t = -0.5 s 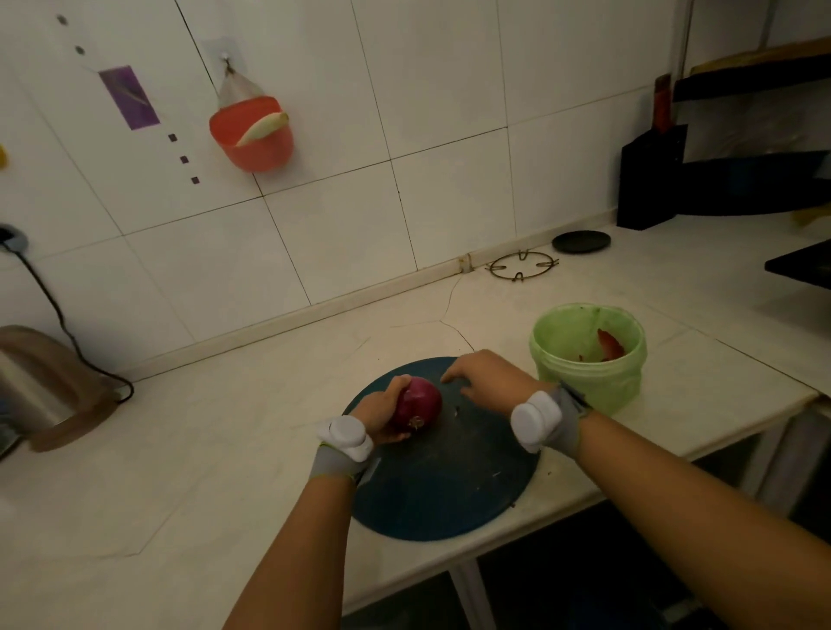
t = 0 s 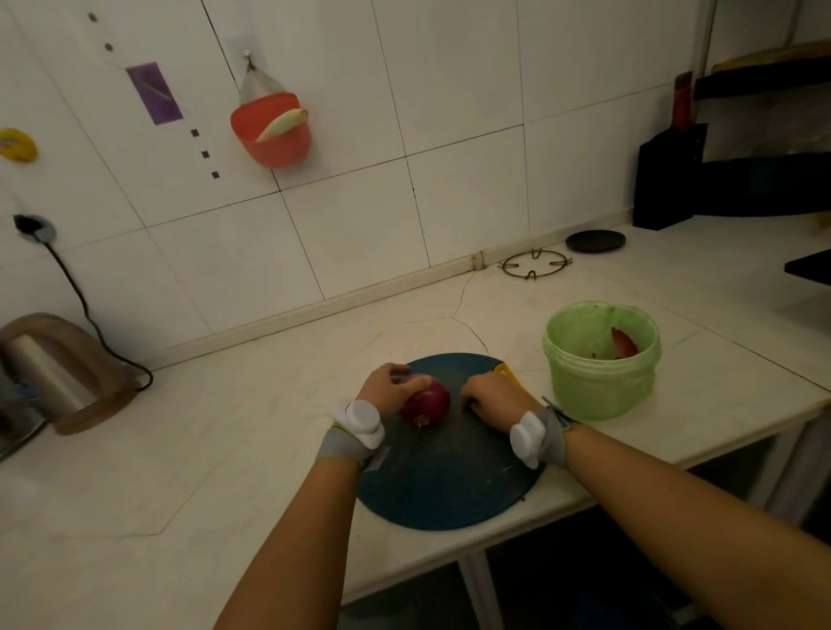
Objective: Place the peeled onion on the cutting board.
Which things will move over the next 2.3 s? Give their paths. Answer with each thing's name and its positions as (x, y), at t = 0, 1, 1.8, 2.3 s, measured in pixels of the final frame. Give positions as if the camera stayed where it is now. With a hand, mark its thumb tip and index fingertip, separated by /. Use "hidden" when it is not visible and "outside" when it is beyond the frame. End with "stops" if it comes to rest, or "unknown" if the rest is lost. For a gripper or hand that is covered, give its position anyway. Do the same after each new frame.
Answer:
peeled red onion: (426, 401) (430, 404) (422, 421) (421, 422)
left hand: (428, 376)/(408, 367) (442, 414)/(421, 377) (433, 409)/(429, 380) (438, 372)/(435, 359)
right hand: (473, 400)/(461, 402) (523, 313)/(520, 312) (495, 390)/(504, 393) (592, 279)/(586, 279)

